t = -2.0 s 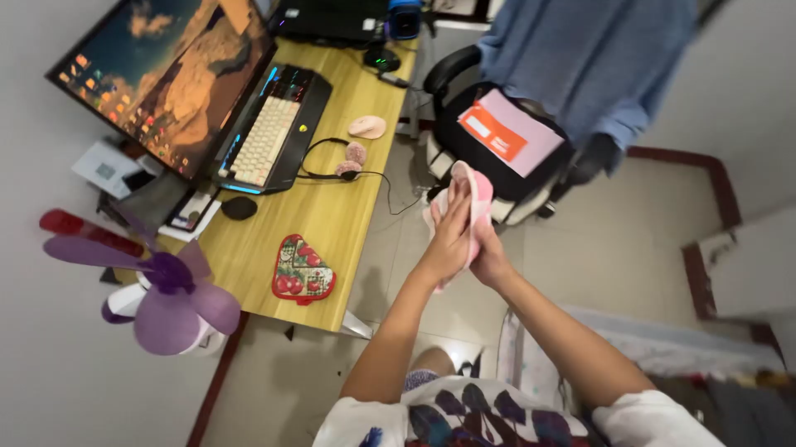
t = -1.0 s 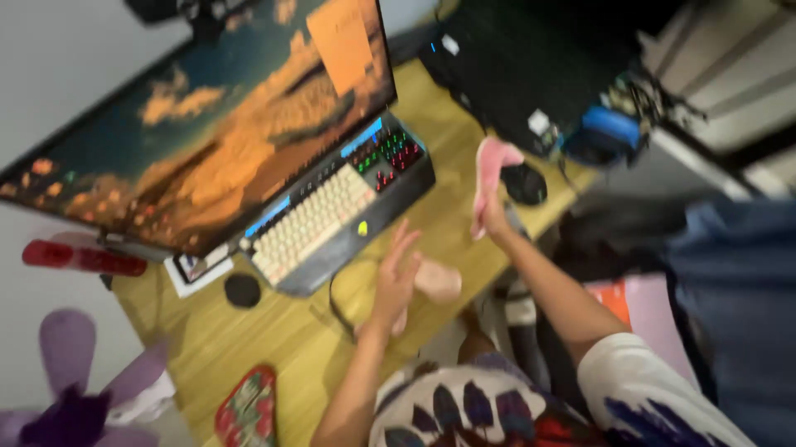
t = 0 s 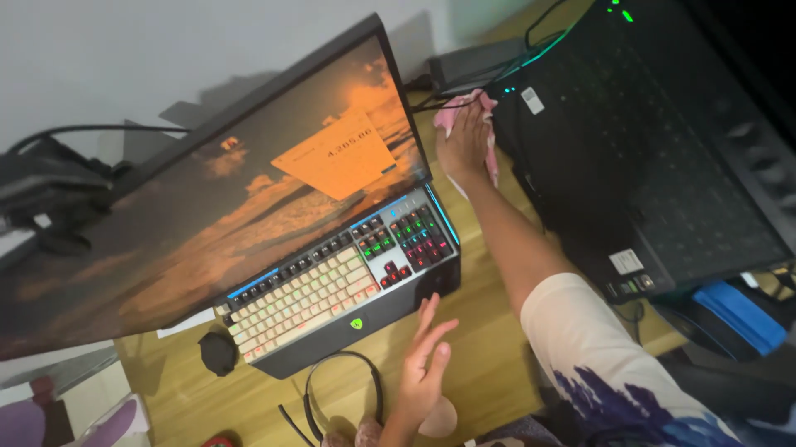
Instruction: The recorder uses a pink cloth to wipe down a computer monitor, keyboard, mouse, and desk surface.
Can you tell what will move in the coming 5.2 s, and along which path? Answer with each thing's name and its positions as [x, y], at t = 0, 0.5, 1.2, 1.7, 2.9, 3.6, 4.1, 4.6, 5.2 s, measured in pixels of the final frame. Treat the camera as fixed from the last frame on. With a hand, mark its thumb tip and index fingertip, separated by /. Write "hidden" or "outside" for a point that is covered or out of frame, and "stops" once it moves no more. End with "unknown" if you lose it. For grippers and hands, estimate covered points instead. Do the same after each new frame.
pink cloth: [466, 124] [452, 134] [492, 214] [458, 142] [477, 175] [450, 200] [461, 164] [495, 277] [487, 191]
backlit keyboard: [340, 286] [340, 286] [340, 286] [340, 286] [353, 283] [348, 305] [343, 310] [338, 299] [341, 294]
left hand: [447, 344]/[456, 324] [448, 340]/[460, 325] [445, 347]/[461, 333] [435, 339]/[446, 324] [467, 243]/[424, 193] [464, 284]/[435, 242] [460, 289]/[430, 245] [447, 267]/[415, 225] [445, 263]/[413, 223]
right hand: [439, 128]/[470, 102] [432, 159]/[431, 123] [467, 255]/[456, 220] [425, 158]/[425, 133] [458, 202]/[440, 182] [449, 241]/[421, 224] [431, 193]/[426, 164] [463, 330]/[453, 310] [464, 217]/[452, 192]

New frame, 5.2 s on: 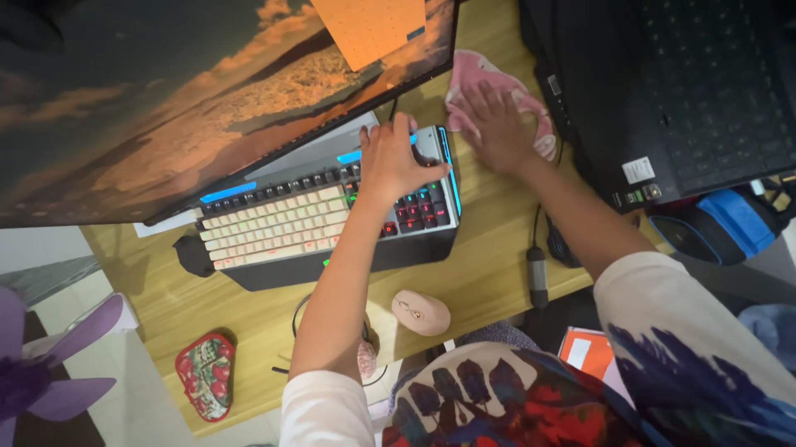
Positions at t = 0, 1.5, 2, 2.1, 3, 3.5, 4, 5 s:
pink cloth: [493, 99] [482, 257] [510, 254] [523, 191] [476, 217] [404, 266] [320, 288] [249, 314]
backlit keyboard: [330, 211] [334, 218] [330, 215] [328, 216] [319, 209] [319, 209] [319, 209] [345, 235]
left hand: [444, 174]/[411, 129] [453, 160]/[420, 139] [438, 148]/[405, 131] [435, 147]/[410, 135] [359, 307]/[355, 295] [337, 329]/[323, 312] [311, 289]/[307, 271] [227, 306]/[244, 289]
right hand: [464, 130]/[454, 100] [473, 295]/[457, 287] [529, 236]/[506, 252] [534, 194]/[520, 183] [456, 256]/[459, 222] [406, 281]/[398, 277] [418, 242]/[414, 237] [476, 160]/[455, 162]

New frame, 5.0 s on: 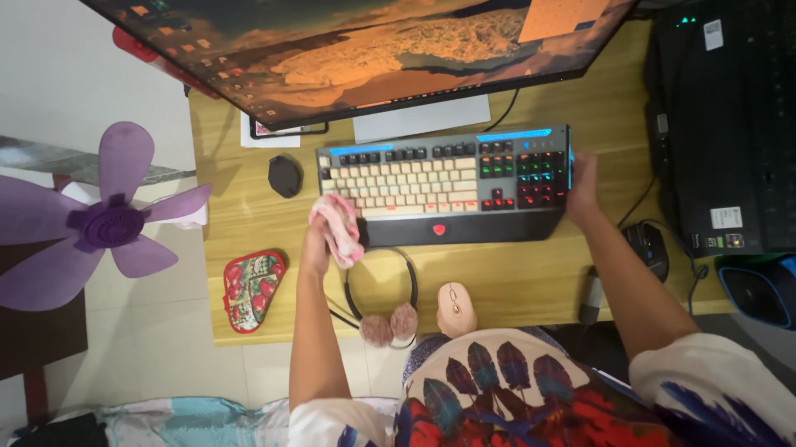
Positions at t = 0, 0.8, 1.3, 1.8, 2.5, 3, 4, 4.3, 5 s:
pink cloth: [337, 227] [354, 248] [365, 204] [580, 109] [512, 124] [451, 138] [312, 166] [378, 192] [426, 227]
backlit keyboard: [444, 186] [452, 195] [463, 192] stops
left hand: [323, 212]/[339, 205] [344, 234]/[352, 228] [360, 197]/[369, 188] [589, 122]/[609, 117] [515, 137]/[544, 129] [451, 151]/[470, 146] [321, 172]/[323, 156] [356, 183]/[374, 176] [393, 219]/[400, 203]
right hand: [589, 154]/[565, 152] [588, 155]/[563, 153] [614, 153]/[587, 148] [621, 165]/[609, 146] [586, 159]/[611, 125] [567, 130]/[567, 115] [565, 129]/[567, 115] [526, 140]/[544, 117] [462, 213]/[465, 208]

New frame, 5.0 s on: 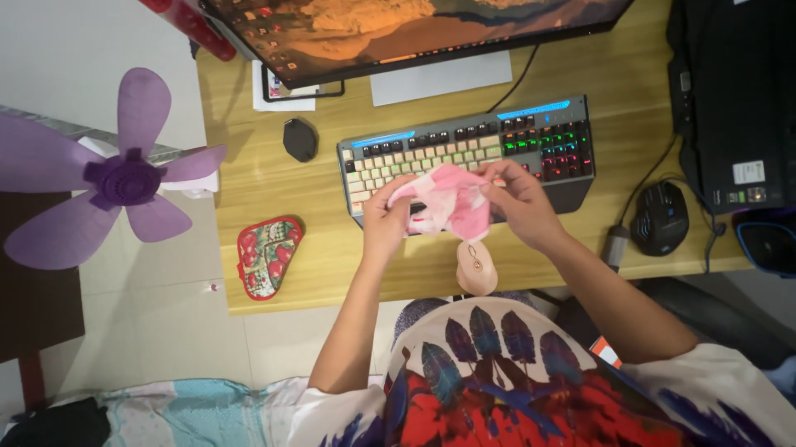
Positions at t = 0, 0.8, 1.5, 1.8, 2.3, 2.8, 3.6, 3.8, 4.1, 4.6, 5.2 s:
pink cloth: [445, 201] [496, 195] [497, 207] [449, 220] [375, 240] [393, 241] [575, 89] [587, 91] [556, 103] [495, 108] [330, 142]
left hand: [411, 193]/[417, 177] [515, 205]/[533, 185] [507, 215]/[537, 199] [457, 230]/[474, 205] [378, 252]/[376, 215] [404, 242]/[418, 219] [586, 108]/[607, 106] [598, 115]/[610, 119] [555, 129]/[562, 135] [489, 125]/[512, 127] [337, 159]/[356, 157]
right hand: [483, 186]/[486, 181] [586, 187]/[604, 168] [584, 191]/[605, 178] [588, 192]/[602, 181] [588, 194]/[602, 184] [588, 193]/[599, 187] [574, 213]/[613, 157] [579, 214]/[617, 155] [581, 216]/[619, 157] [575, 217]/[614, 162] [568, 216]/[600, 164]

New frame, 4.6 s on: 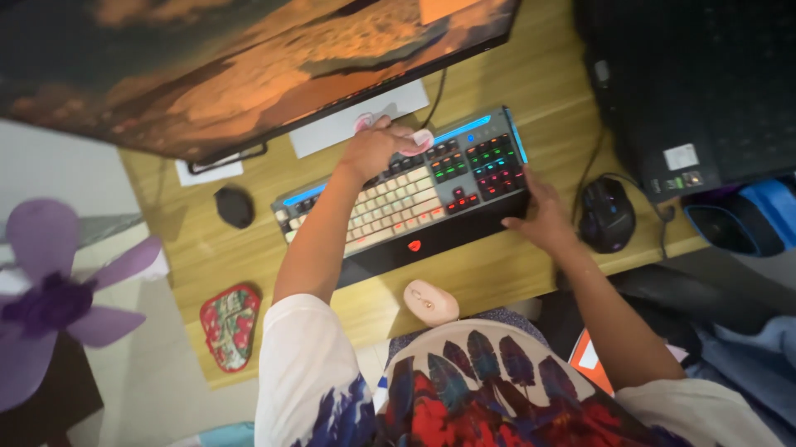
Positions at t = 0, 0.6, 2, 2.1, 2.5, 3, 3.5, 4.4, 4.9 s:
pink cloth: [398, 134] [250, 201] [301, 285] [308, 293] [342, 278] [392, 207] outside [505, 25] [516, 68]
left hand: [397, 151]/[420, 148] [262, 215]/[281, 207] [300, 283]/[293, 266] [313, 290]/[306, 273] [354, 286]/[359, 263] [388, 219]/[395, 183] outside outside [538, 43]/[524, 46]
right hand: [505, 223]/[527, 162] [499, 223]/[517, 165] [495, 224]/[510, 164] [496, 223]/[510, 164] [496, 219]/[516, 160] [516, 208]/[537, 148] outside [605, 132]/[622, 90] [597, 188]/[612, 149]

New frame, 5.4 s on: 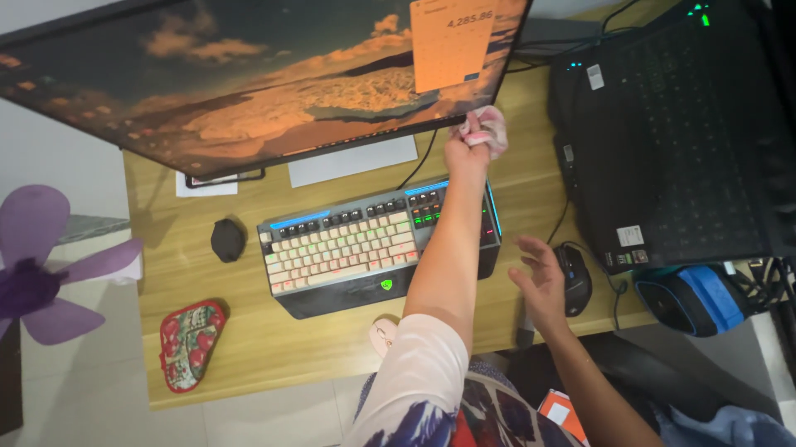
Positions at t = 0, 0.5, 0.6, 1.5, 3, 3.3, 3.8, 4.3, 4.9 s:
pink cloth: [485, 129] [379, 146] [355, 152] [176, 177] [142, 38] [130, 26] [182, 118] outside outside
black webcam: outside outside outside outside outside outside outside [245, 22] outside
left hand: [456, 121]/[457, 109] [354, 139]/[351, 144] [326, 144]/[323, 146] [161, 156]/[163, 136] [187, 12]/outside [187, 49]/outside [172, 120]/[154, 89] outside outside
right hand: [509, 271]/[522, 237] [477, 277]/[487, 247] [463, 276]/[471, 247] [350, 276]/[352, 248] [379, 282]/[381, 254] [377, 283]/[381, 254] [301, 129]/[343, 75] [207, 69]/outside outside

